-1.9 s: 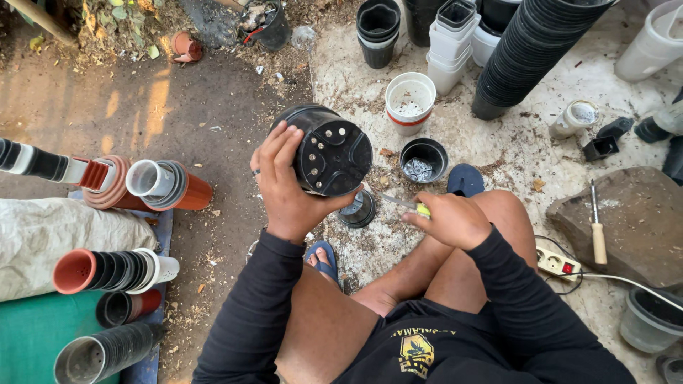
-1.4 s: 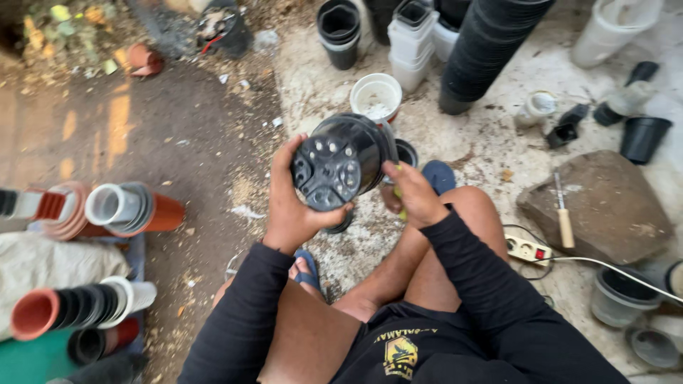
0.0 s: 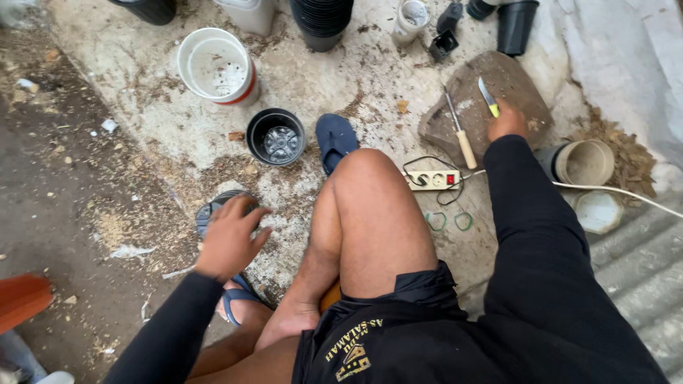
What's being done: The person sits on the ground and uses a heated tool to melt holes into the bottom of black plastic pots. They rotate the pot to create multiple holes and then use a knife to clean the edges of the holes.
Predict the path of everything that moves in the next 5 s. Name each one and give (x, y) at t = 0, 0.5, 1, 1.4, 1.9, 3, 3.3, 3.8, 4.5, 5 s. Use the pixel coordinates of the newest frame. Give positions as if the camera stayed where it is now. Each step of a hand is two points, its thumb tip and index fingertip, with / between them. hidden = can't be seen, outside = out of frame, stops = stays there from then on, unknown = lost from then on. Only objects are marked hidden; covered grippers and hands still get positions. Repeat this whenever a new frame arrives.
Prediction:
black plastic pot: (224, 211) (239, 222) (239, 222) (239, 222) (239, 222) hidden hidden hidden hidden hidden
black plastic pot: (276, 138) (293, 126) (294, 138) (282, 146) (183, 220) (117, 266) stops
knife with yellow-green handle: (491, 103) (486, 129) (486, 129) (486, 129) (486, 129) hidden hidden hidden hidden hidden
soldering iron with wooden handle: (461, 131) (461, 131) (461, 131) (459, 148) (426, 136) (253, 238) (248, 242) (240, 248) stops
left hand: (271, 229)/(268, 210) (299, 148)/(292, 138) (270, 145)/(282, 136) (249, 153)/(258, 145) (131, 226)/(148, 210) (72, 276)/(78, 260) (79, 271)/(77, 261) (86, 269)/(79, 261) (82, 271)/(75, 261) (87, 269)/(80, 262)
right hand: (493, 112)/(495, 90) (487, 151)/(495, 137) (463, 153)/(444, 164) (495, 144)/(448, 147) (454, 130)/(435, 131) (291, 227)/(298, 208) (286, 238)/(298, 214) (274, 242)/(282, 226) (271, 248)/(283, 231) (274, 246)/(285, 232)

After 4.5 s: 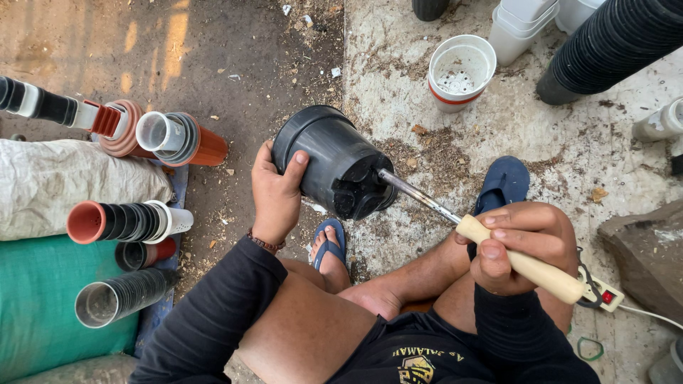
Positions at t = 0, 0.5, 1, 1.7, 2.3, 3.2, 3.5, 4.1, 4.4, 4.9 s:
soldering iron with wooden handle: (471, 227) (466, 228) (469, 230) (485, 229) (485, 230) (485, 228) (485, 228) (482, 226) (479, 226) (472, 222)
right hand: (492, 242)/(505, 233) (487, 239)/(501, 233) (493, 245)/(506, 235) (509, 250)/(527, 237) (509, 247)/(528, 237) (510, 242)/(528, 233) (509, 240)/(526, 231) (504, 237)/(519, 228) (501, 238)/(516, 229) (493, 231)/(507, 225)

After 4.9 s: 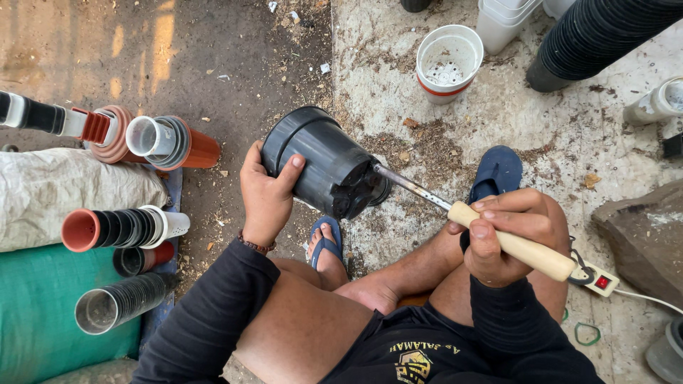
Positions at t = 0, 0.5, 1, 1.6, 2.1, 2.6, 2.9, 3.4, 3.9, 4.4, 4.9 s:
black plastic pot: (326, 163) (327, 162) (329, 163) (330, 163) (319, 158) (316, 155) stops
soldering iron with wooden handle: (463, 214) (464, 215) (459, 211) (461, 212) (489, 236) (448, 244) (446, 245) (442, 245) (438, 243) stops
left hand: (300, 155)/(287, 145) (302, 153)/(288, 145) (304, 155)/(290, 144) (303, 154)/(291, 145) (278, 146)/(281, 141) (277, 144)/(278, 142) (277, 144)/(278, 141) (277, 145)/(278, 139) (278, 145)/(277, 139) (271, 143)/(278, 144) (271, 143)/(278, 144)
right hand: (483, 223)/(497, 216) (484, 225)/(497, 216) (476, 219)/(492, 212) (478, 220)/(496, 213) (522, 249)/(528, 234) (469, 257)/(485, 244) (468, 260)/(481, 243) (462, 255)/(479, 246) (457, 252)/(470, 243) (453, 251)/(463, 244) (446, 251)/(459, 242)

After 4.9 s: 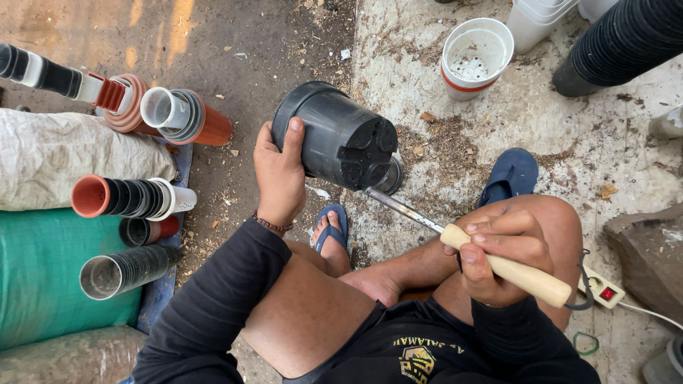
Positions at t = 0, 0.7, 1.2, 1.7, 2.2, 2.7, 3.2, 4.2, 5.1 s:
soldering iron with wooden handle: (456, 237) (450, 235) (441, 230) (448, 233) (450, 234) (453, 234) (452, 232) (461, 229) (458, 235)
right hand: (468, 246)/(482, 238) (459, 242)/(476, 238) (448, 237)/(464, 231) (452, 238)/(469, 233) (450, 240)/(469, 234) (456, 241)/(472, 234) (459, 239)/(472, 232) (474, 240)/(489, 232) (463, 246)/(482, 242)

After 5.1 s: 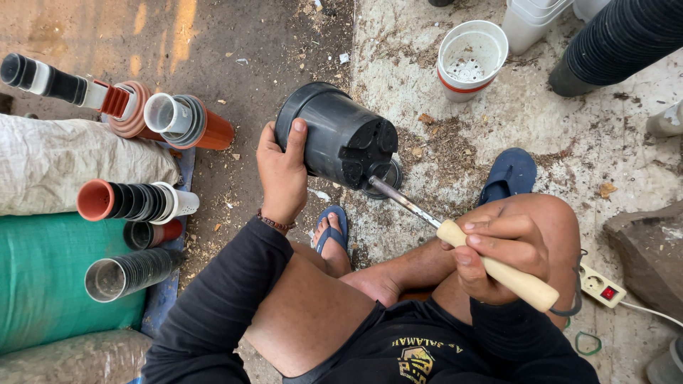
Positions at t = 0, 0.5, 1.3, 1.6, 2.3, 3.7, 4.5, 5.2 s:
black plastic pot: (337, 135) (337, 138) (346, 146) stops
soldering iron with wooden handle: (452, 234) (450, 235) (485, 228) (484, 229) (478, 228) (473, 226) (469, 228) (468, 230)
left hand: (298, 122)/(300, 124) (295, 122)/(301, 123) (311, 130)/(311, 125) (314, 131)/(310, 126) stops
right hand: (458, 244)/(477, 240) (456, 248)/(475, 244) (508, 252)/(527, 241) (505, 249)/(522, 241) (498, 246)/(517, 235) (491, 244)/(509, 237) (486, 245)/(504, 239) (481, 248)/(499, 243)

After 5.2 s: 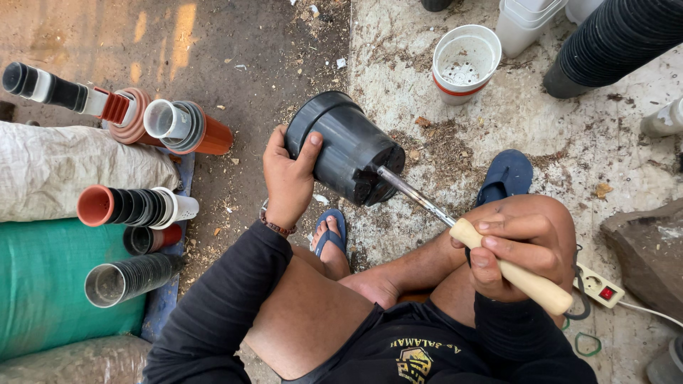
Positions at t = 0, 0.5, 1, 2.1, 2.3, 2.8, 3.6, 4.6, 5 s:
soldering iron with wooden handle: (465, 233) (466, 236) (459, 240) (453, 239) (450, 238) (456, 248) (452, 246) stops
left hand: (315, 134)/(309, 133) (318, 134)/(310, 132) (319, 135)/(311, 135) (323, 136)/(313, 134) (323, 136)/(314, 133) (312, 129)/(309, 130) (313, 130)/(309, 132) (306, 126)/(306, 131) (304, 126)/(303, 128)
right hand: (478, 250)/(496, 245) (477, 253)/(496, 248) (472, 253)/(487, 249) (461, 256)/(477, 250) (459, 257)/(475, 249) (467, 266)/(481, 256) (462, 262)/(476, 255) (451, 267)/(467, 258) (456, 261)/(472, 253)

